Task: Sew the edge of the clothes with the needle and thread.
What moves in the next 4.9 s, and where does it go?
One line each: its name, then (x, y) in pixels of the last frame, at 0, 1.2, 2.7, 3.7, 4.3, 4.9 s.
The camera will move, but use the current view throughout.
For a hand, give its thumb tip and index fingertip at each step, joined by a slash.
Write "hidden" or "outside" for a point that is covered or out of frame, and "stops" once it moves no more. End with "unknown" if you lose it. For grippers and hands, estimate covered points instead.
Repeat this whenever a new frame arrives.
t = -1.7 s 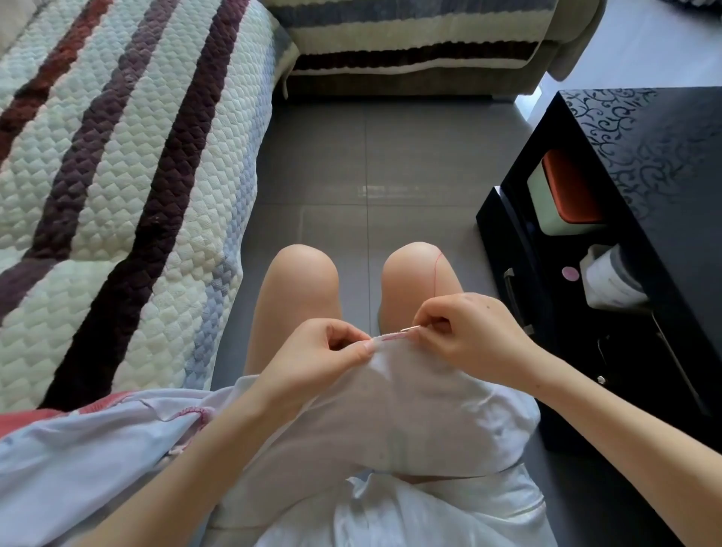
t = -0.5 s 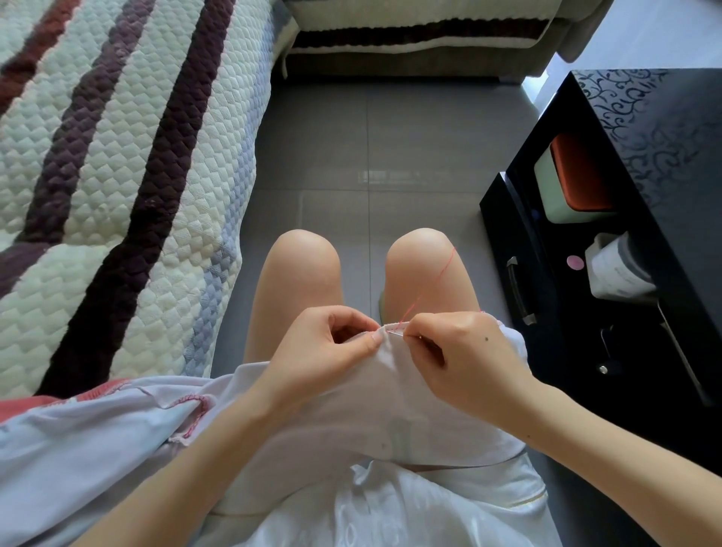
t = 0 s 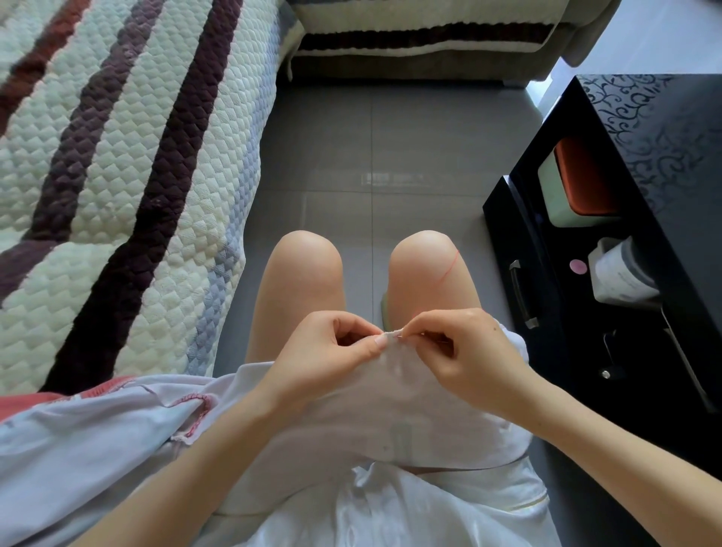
red thread: (447, 273) (440, 281) (450, 279) hidden hidden (509, 230)
left hand: (390, 336)/(389, 344) (398, 337)/(405, 348) (399, 339)/(415, 349) (402, 338)/(410, 342) (408, 341)/(403, 345) (393, 347)/(407, 348)
right hand: (417, 336)/(399, 342) (420, 338)/(414, 341) (414, 338)/(409, 339) (389, 325)/(390, 327) (400, 322)/(376, 335) (585, 106)/(582, 106)

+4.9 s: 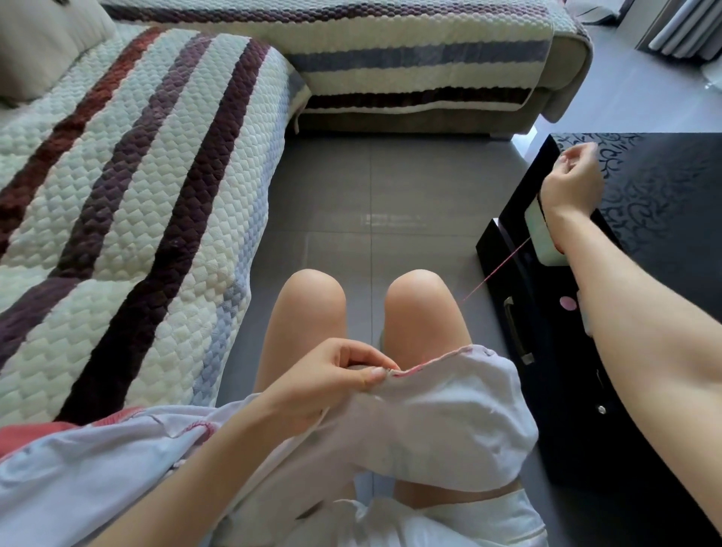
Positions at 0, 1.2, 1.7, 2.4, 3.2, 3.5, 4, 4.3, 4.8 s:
sewing needle: hidden (408, 297) (405, 339) (387, 359) (386, 358) (393, 361) (389, 361) (389, 365) (375, 367)
red thread: (496, 268) hidden (399, 282) (394, 283) (390, 291) (387, 302) (385, 322) stops
left hand: (390, 375)/(403, 375) (384, 373)/(399, 377) (377, 359)/(379, 369) (374, 361)/(379, 363) (379, 361)/(381, 368) (372, 361)/(385, 368) (381, 367)/(394, 372) (389, 371)/(395, 377) (393, 372)/(401, 380)
right hand: (554, 163)/(552, 162) (399, 309)/(395, 299) (401, 343)/(406, 343) (410, 364)/(404, 370) (403, 361)/(388, 366) (412, 359)/(389, 365) (406, 361)/(393, 370) (397, 369)/(395, 375) (409, 369)/(404, 374)

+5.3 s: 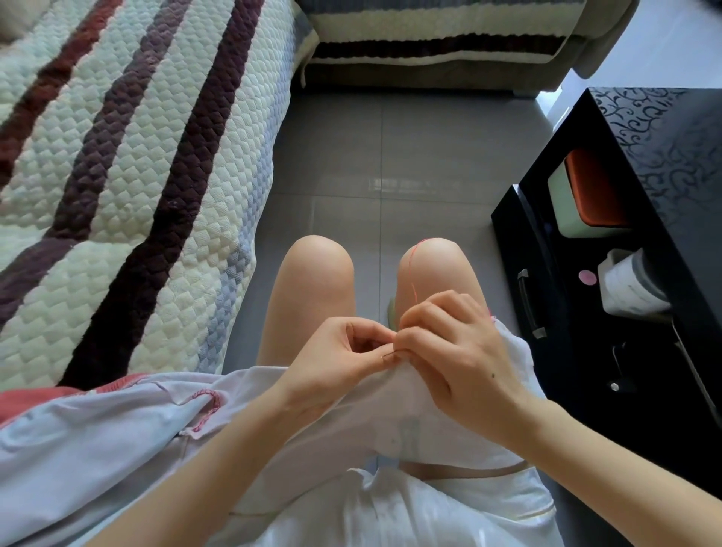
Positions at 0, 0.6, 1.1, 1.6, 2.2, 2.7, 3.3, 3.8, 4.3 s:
white garment with pink trim: (370, 423) (370, 421) (379, 412) (380, 414) (380, 426) (376, 418) (375, 407) (384, 403) (381, 401)
sewing needle: (393, 354) hidden hidden (411, 282) (455, 170) (404, 326) (401, 318) (393, 30) (430, 133)
red thread: (411, 276) (469, 239) (509, 213) (424, 314) (433, 261) (476, 280) (435, 215) (399, 157) (375, 210)
left hand: (413, 348)/(414, 351) (401, 345)/(406, 347) (406, 349)/(412, 353) (407, 348)/(414, 353) (414, 369)/(417, 370) (397, 354)/(396, 357) (399, 335)/(395, 337) (417, 322)/(404, 313) (325, 233)/(350, 246)
right hand: (404, 330)/(400, 342) (412, 246)/(426, 251) (457, 147)/(463, 150) (414, 289)/(438, 303) (461, 169)/(470, 181) (394, 344)/(401, 342) (408, 308)/(400, 316) (413, 54)/(395, 57) (444, 135)/(426, 121)

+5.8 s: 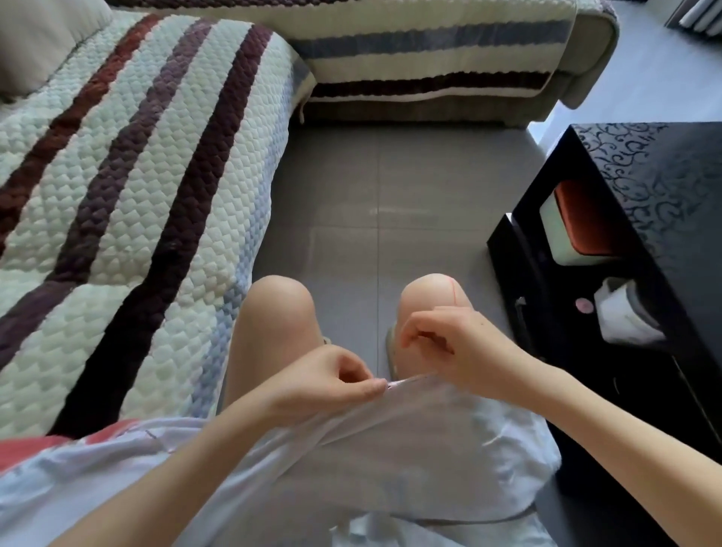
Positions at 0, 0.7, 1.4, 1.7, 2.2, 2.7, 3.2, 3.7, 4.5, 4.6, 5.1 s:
white garment with pink trim: (372, 462) (367, 455) (354, 457) (349, 456) (345, 458) (344, 461) (345, 462) (341, 468) (339, 485) (340, 486) (353, 487)
sewing needle: hidden hidden (391, 381) (383, 379) (382, 384) (382, 390) (381, 393) (370, 396) (369, 393) (369, 394) hidden
red thread: (453, 293) (459, 300) (452, 302) (447, 304) (450, 315) (450, 314) (450, 313) (456, 322) (462, 332) (459, 330) (445, 322)
left hand: (393, 377)/(362, 404) (376, 361)/(375, 376) (376, 387)/(381, 389) (375, 384)/(381, 389) (376, 387)/(382, 392) (381, 396)/(385, 402) (377, 397)/(385, 406) (375, 398)/(384, 406) (377, 394)/(385, 403) (377, 396)/(385, 403) (393, 392)/(395, 402)
right hand: (420, 336)/(403, 349) (415, 366)/(404, 372) (407, 368)/(395, 376) (397, 365)/(385, 378) (397, 376)/(383, 387) (392, 381)/(380, 393) (387, 386)/(377, 394) (390, 385)/(379, 397) (375, 384)/(364, 378) (378, 384)/(360, 377) (410, 413)/(388, 422)

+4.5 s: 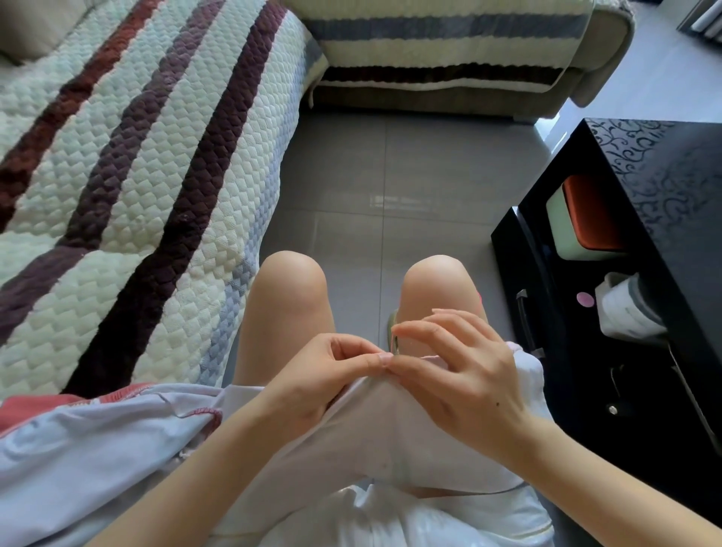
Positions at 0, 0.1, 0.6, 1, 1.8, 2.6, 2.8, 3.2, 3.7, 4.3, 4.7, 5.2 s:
white garment with pink trim: (361, 440) (362, 440) (370, 446) (387, 438) (386, 385) (385, 411) (386, 411) (380, 405) (378, 403) (379, 419) (381, 424) (380, 428)
sewing needle: (387, 359) (388, 359) hidden hidden (436, 180) (541, 98) (524, 91) hidden hidden hidden (447, 130) (424, 243)
red thread: (482, 302) (479, 300) (467, 291) (456, 282) (401, 260) (449, 270) (437, 275) (438, 268) (439, 259) (407, 273) (411, 251) (400, 274)
left hand: (394, 361)/(401, 370) (394, 363)/(400, 371) (407, 362)/(409, 371) (406, 337)/(416, 341) (454, 146)/(452, 175) (408, 350)/(398, 348) (411, 346)/(404, 351) (403, 343)/(400, 346) (402, 343)/(399, 349) (409, 369)/(401, 373) (410, 375)/(400, 381) (412, 378)/(400, 382)
right hand: (394, 350)/(383, 345) (396, 351)/(380, 342) (430, 375)/(409, 384) (456, 299)/(463, 319) (419, 208)/(415, 211) (529, 109)/(515, 133) (512, 103)/(506, 110) (415, 202)/(410, 201) (399, 325)/(400, 321) (408, 207)/(413, 221) (421, 145)/(418, 160) (398, 178)/(400, 180)

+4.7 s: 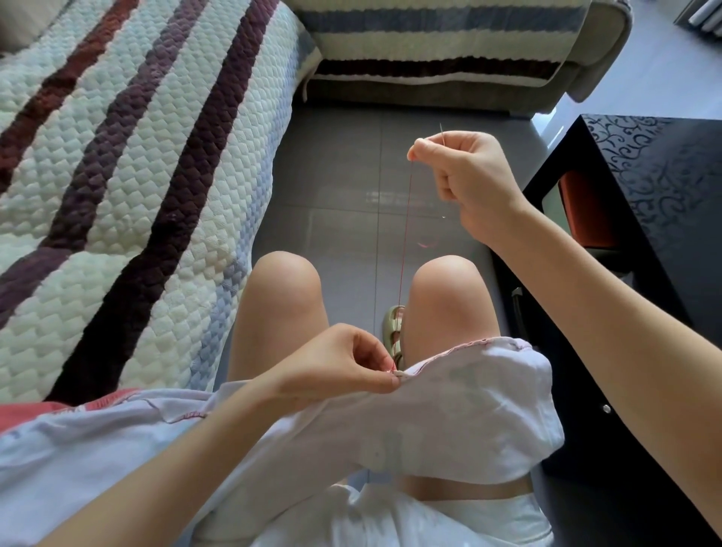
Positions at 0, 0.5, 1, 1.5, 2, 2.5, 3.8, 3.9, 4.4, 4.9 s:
white garment with pink trim: (372, 434) (371, 439) (362, 431) (366, 424) (366, 422) (363, 423) (365, 441) (367, 442) (377, 436) (377, 436)
sewing needle: (441, 130) (417, 246) (394, 353) (393, 355) (391, 358) (389, 361) hidden hidden hidden (373, 258)
red thread: (404, 254) (393, 277) (392, 349) (384, 361) hidden hidden hidden hidden (376, 337) (364, 322)
left hand: (402, 381)/(392, 388) (405, 384)/(392, 389) (393, 375)/(388, 379) (394, 371)/(395, 374) (390, 372)/(395, 374) (390, 370)/(393, 376) (400, 360)/(395, 368) (401, 361)/(398, 367) (352, 283)/(349, 278) (394, 205)/(435, 183)
right hand: (415, 145)/(411, 160) (391, 178)/(393, 180) (400, 345)/(398, 358) (396, 349)/(394, 362) (395, 350)/(391, 363) (395, 356)/(387, 364) (401, 349)/(406, 359) (405, 340)/(412, 347) (467, 232)/(459, 250) (391, 260)/(382, 274)

